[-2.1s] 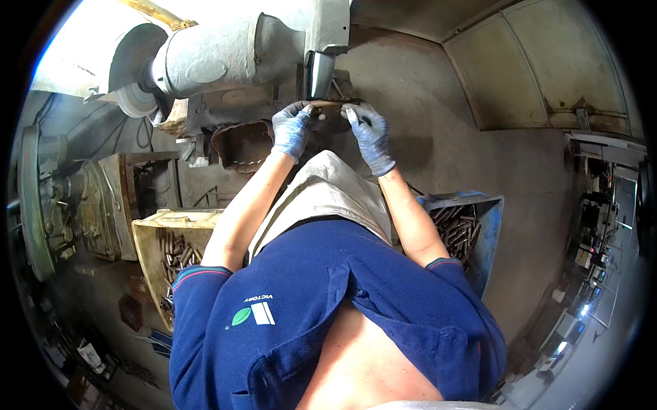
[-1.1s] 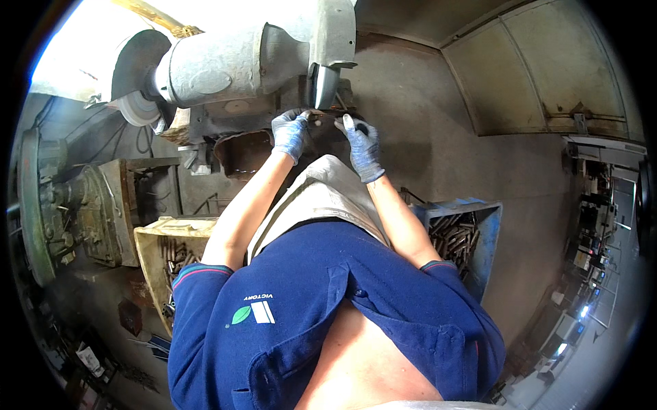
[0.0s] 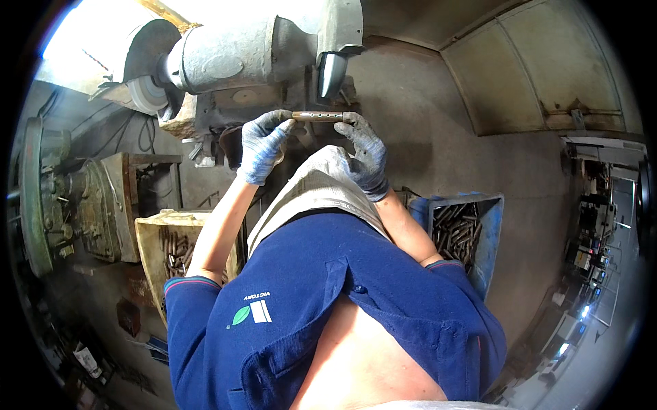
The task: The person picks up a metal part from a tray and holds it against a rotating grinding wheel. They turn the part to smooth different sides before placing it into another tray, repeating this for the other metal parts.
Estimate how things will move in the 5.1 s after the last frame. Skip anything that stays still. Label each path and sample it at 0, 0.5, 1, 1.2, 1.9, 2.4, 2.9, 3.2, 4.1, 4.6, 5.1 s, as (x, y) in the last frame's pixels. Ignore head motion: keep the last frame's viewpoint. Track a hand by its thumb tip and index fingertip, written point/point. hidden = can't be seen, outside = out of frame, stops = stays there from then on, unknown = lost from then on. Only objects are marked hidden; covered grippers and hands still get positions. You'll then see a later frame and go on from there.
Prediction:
perforated metal tube: (317, 116) (323, 114) (325, 114) (326, 115) (333, 105) (314, 103) (316, 102) (314, 104) (454, 218) hidden hidden
left hand: (293, 123)/(295, 116) (299, 121)/(301, 114) (297, 113)/(302, 112) (300, 108)/(303, 113) (317, 105)/(319, 104) (298, 105)/(300, 104) (302, 102)/(304, 102) (294, 108)/(296, 106) (330, 141)/(331, 136) (264, 162)/(267, 159) (178, 269)/(176, 267)
right hand: (334, 147)/(340, 127) (340, 142)/(345, 125) (338, 148)/(346, 124) (338, 146)/(344, 124) (354, 118)/(351, 111) (331, 115)/(331, 110) (336, 110)/(333, 112) (330, 118)/(330, 111) (450, 231)/(457, 226) (446, 203)/(446, 204) (287, 190)/(278, 174)

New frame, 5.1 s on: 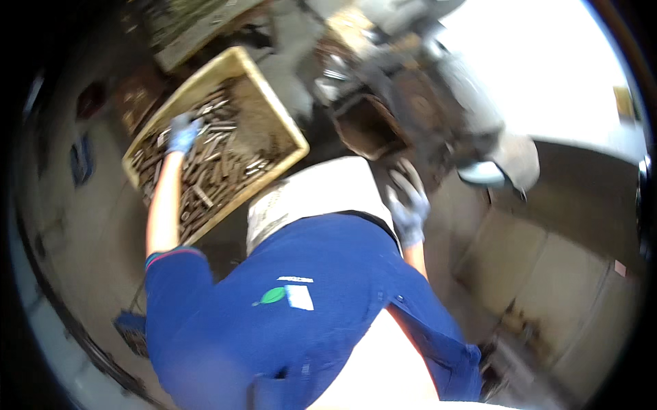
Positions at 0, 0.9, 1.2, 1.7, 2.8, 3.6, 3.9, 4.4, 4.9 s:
perforated metal tube: hidden (200, 113) (278, 97) (422, 149) (445, 190) (449, 187) (450, 183) (452, 179) (447, 168)
left hand: (199, 122)/(198, 119) (202, 113)/(193, 112) (269, 80)/(273, 80) (417, 128)/(420, 125) (433, 173)/(434, 168) (436, 170)/(438, 167) (436, 167)/(437, 166) (442, 167)/(444, 167) (440, 157)/(440, 157)
right hand: (389, 192)/(396, 176) (398, 168)/(394, 157) (381, 174)/(384, 156) (402, 191)/(418, 176) (442, 212)/(450, 207) (460, 210)/(455, 202) (457, 205)/(454, 199) (450, 197)/(454, 194) (450, 188)/(449, 185)

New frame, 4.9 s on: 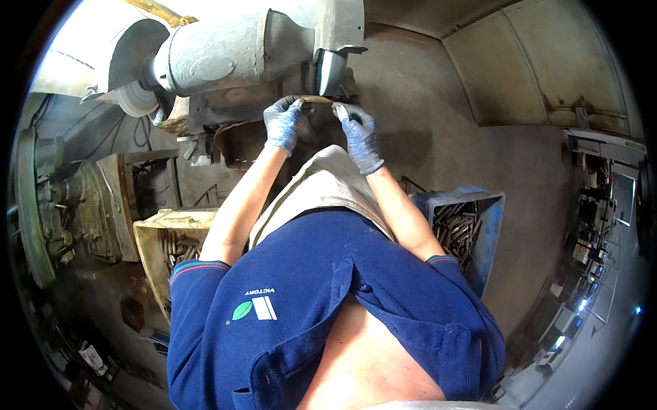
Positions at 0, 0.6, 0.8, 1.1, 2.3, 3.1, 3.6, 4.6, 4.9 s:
perforated metal tube: (317, 99) (322, 98) (308, 96) (308, 107) (323, 114) (324, 99) (324, 99) (332, 124) (370, 146)
left hand: (302, 100)/(304, 98) (307, 98)/(309, 97) (294, 97)/(295, 96) (287, 111)/(289, 107) (299, 118)/(301, 115) (309, 101)/(310, 99) (309, 99)/(310, 99) (303, 131)/(304, 121) (337, 145)/(340, 136)
right hand: (338, 110)/(336, 107) (342, 106)/(338, 108) (331, 103)/(326, 103) (327, 128)/(327, 116) (340, 141)/(342, 125) (344, 110)/(342, 108) (344, 106)/(340, 111) (349, 157)/(354, 137) (375, 187)/(388, 169)

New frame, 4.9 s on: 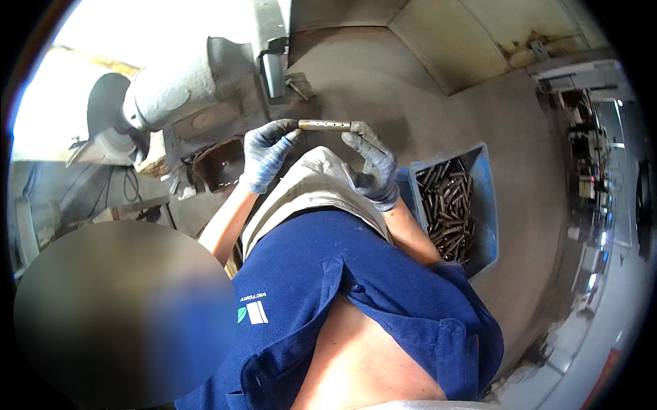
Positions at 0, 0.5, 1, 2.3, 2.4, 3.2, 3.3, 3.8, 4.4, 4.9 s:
perforated metal tube: (324, 125) (458, 207) hidden hidden hidden hidden hidden hidden hidden hidden
perforated metal tube: hidden hidden hidden hidden hidden (193, 190) (203, 182) (248, 148) (271, 125) (287, 108)
left hand: (297, 135)/(297, 126) (285, 149)/(286, 144) (237, 184)/(239, 180) (183, 270)/(182, 275) (184, 270)/(184, 273) (184, 190)/(186, 185) (195, 183)/(198, 178) (230, 160)/(229, 155) (254, 137)/(255, 131) (270, 118)/(270, 114)
right hand: (339, 160)/(345, 138) (454, 219)/(458, 217) (381, 162)/(381, 158) (329, 168)/(331, 167) (329, 168)/(331, 167) (220, 226)/(203, 207) (227, 209)/(216, 194) (265, 159)/(263, 149) (291, 145)/(291, 130) (300, 123)/(301, 112)

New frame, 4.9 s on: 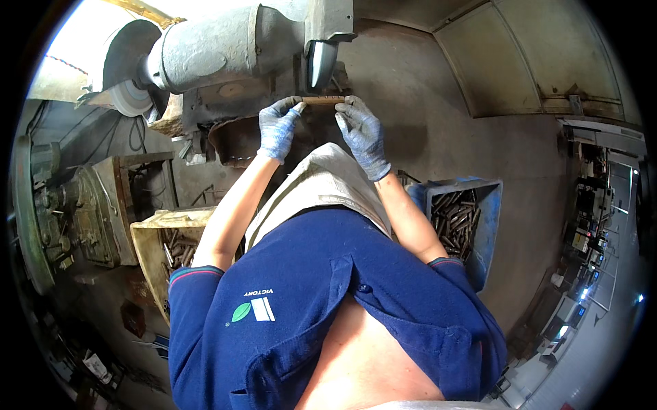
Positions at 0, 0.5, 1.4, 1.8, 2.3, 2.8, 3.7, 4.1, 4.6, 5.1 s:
perforated metal tube: (323, 99) (331, 91) (318, 91) (297, 90) (297, 109) (302, 113) (321, 92) (298, 89) (298, 109) (314, 102)
left hand: (303, 104)/(303, 100) (311, 95)/(313, 92) (301, 93)/(303, 91) (281, 92)/(282, 91) (271, 118)/(276, 111) (273, 118)/(278, 112) (301, 89)/(304, 89) (279, 89)/(281, 88) (269, 102)/(275, 106) (291, 109)/(292, 104)
right hand: (334, 118)/(338, 107) (343, 103)/(344, 98) (334, 97)/(333, 104) (315, 98)/(312, 95) (314, 143)/(321, 118) (320, 148)/(325, 124) (337, 99)/(334, 97) (316, 98)/(314, 94) (313, 147)/(320, 118) (330, 129)/(333, 113)

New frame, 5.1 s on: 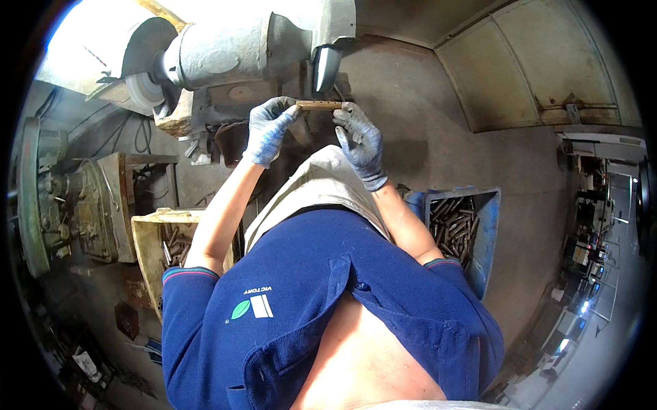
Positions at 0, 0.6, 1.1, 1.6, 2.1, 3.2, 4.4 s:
perforated metal tube: (319, 105) (331, 97) (315, 98) (309, 96) (321, 107) hidden hidden
left hand: (297, 110)/(299, 106) (314, 97)/(316, 96) (301, 97)/(303, 97) (294, 95)/(296, 95) (295, 113)/(299, 109) (280, 141)/(284, 140) (188, 225)/(188, 228)
right hand: (334, 131)/(337, 116) (348, 108)/(346, 105) (333, 107)/(332, 105) (328, 103)/(325, 102) (335, 137)/(341, 118) (468, 235)/(471, 235) (372, 162)/(371, 157)

